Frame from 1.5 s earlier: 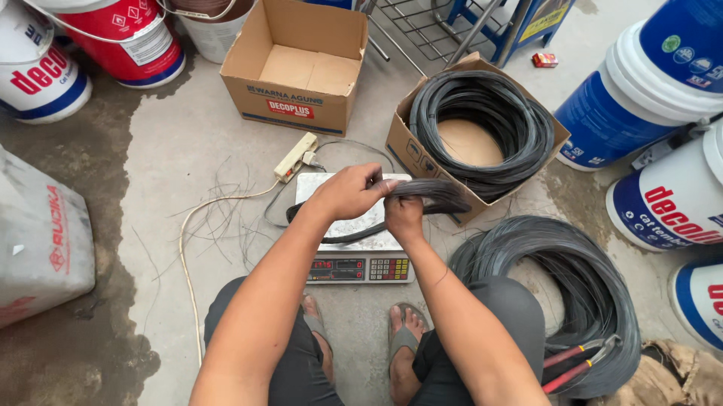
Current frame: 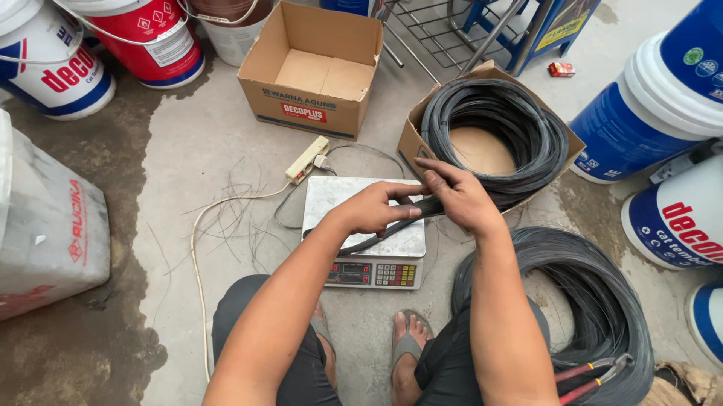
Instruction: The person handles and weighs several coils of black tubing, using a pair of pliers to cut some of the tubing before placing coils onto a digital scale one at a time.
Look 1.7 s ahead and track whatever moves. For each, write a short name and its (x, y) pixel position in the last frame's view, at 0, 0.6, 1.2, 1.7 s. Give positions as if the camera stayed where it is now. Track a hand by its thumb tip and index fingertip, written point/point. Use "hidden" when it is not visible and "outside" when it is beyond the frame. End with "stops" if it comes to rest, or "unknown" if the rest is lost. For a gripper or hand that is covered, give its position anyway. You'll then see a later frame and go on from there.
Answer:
left hand: (418, 213)/(426, 197) (396, 164)/(397, 163) (416, 197)/(403, 184) (407, 193)/(419, 187)
right hand: (428, 169)/(417, 156) (403, 200)/(410, 220) (405, 177)/(411, 162) (436, 202)/(435, 206)

